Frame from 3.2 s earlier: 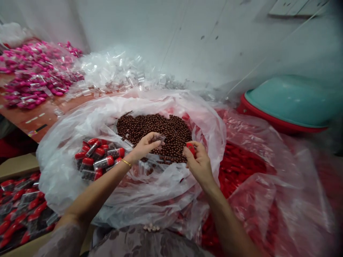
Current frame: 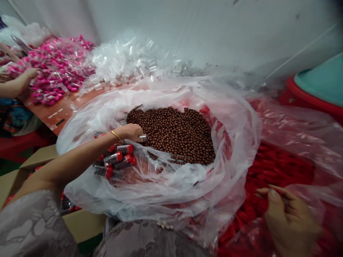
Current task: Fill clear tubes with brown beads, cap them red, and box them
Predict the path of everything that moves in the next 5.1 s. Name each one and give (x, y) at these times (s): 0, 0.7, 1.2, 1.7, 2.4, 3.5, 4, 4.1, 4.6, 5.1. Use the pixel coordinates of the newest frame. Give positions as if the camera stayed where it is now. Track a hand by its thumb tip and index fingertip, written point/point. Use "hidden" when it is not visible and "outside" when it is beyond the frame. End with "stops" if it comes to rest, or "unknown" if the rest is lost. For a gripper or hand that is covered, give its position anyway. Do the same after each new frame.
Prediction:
clear plastic tube: (142, 138) (166, 128) (165, 134) (166, 149) (174, 161) (171, 163) (167, 154) (171, 158) (172, 165) (173, 169)
red cap: hidden hidden (202, 159) (194, 149) (182, 155) (184, 163) (186, 149) (183, 150) (178, 159) (179, 165)
red cap: hidden hidden (205, 171) (192, 161) (196, 158) hidden (193, 161) (189, 162) (191, 166) (194, 170)
left hand: (141, 139)/(139, 140) (169, 134)/(169, 133) (170, 138)/(168, 136) (170, 155)/(170, 149) (181, 173)/(183, 164) (175, 169)/(175, 167) (176, 161)/(173, 154) (178, 163)/(174, 158) (180, 170)/(178, 169) (181, 174)/(180, 169)
right hand: (267, 189)/(270, 189) (276, 189)/(275, 186) (199, 154)/(193, 152) (191, 146)/(189, 144) (186, 149)/(189, 151) (178, 168)/(171, 162) (184, 147)/(179, 141) (184, 150)/(177, 145) (180, 160)/(173, 151) (181, 169)/(174, 155)

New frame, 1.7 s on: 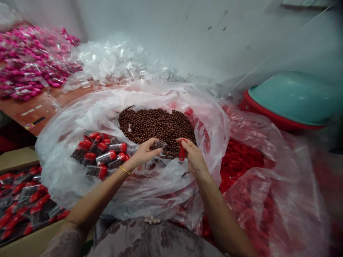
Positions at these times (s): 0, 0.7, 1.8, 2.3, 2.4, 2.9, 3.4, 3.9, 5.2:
clear plastic tube: (159, 146) (166, 156) (165, 157) (160, 150) (164, 153) (165, 160) (165, 163) (168, 168) hidden
red cap: (183, 144) (173, 149) (176, 155) (176, 144) (174, 145) (169, 153) (171, 158) (173, 163) hidden
red cap: (182, 154) (185, 151) hidden (182, 154) (180, 154) (182, 158) (184, 161) (186, 165) hidden
left hand: (163, 150)/(162, 146) (173, 165)/(174, 158) (169, 161)/(168, 161) (169, 154)/(165, 150) (170, 157)/(166, 153) (172, 163)/(170, 162) (173, 166)/(171, 163) (178, 175)/(171, 176) unknown
right hand: (181, 141)/(178, 140) (177, 144)/(179, 146) (170, 160)/(165, 156) (175, 142)/(170, 138) (175, 144)/(168, 141) (172, 154)/(165, 147) (172, 162)/(166, 151) (196, 145)/(175, 148) (232, 155)/(226, 149)

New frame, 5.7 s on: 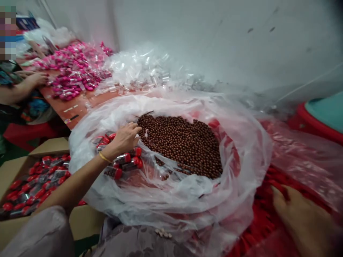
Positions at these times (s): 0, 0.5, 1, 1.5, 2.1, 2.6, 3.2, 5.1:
clear plastic tube: hidden hidden (151, 137) (165, 138) (178, 136) (177, 151) (177, 162) hidden
red cap: hidden (247, 187) (199, 179) (199, 179) (207, 174) (194, 149) (184, 157) hidden
left hand: (139, 137)/(141, 130) (143, 133)/(147, 125) (152, 140)/(148, 135) (167, 138)/(164, 139) (181, 142)/(181, 135) (182, 158)/(181, 151) (186, 167)/(184, 163) (116, 135)/(114, 130)
right hand: (271, 187)/(275, 191) (240, 190)/(242, 182) (198, 181)/(195, 175) (198, 180)/(195, 175) (209, 177)/(201, 172) (189, 151)/(187, 146) (187, 161)/(179, 151) (252, 184)/(250, 184)

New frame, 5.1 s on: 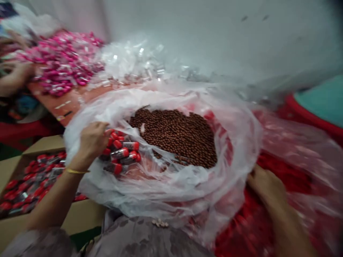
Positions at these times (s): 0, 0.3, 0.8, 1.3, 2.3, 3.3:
clear plastic tube: hidden hidden (145, 118) (154, 122) (174, 129) (176, 152)
red cap: hidden hidden (253, 184) (248, 185) (239, 188) (182, 147)
left hand: (110, 131)/(107, 125) (126, 119)/(128, 117) (147, 120)/(147, 118) (144, 133)/(143, 130) (175, 131)/(173, 133) (184, 157)/(182, 156)

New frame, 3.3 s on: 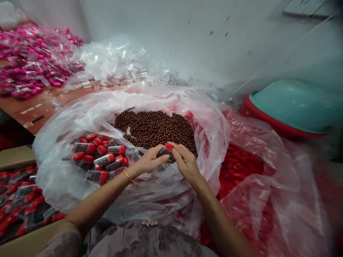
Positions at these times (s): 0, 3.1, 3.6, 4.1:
clear plastic tube: hidden (141, 135) (148, 135) (157, 135)
left hand: (170, 156)/(169, 156) (144, 133)/(141, 134) unknown

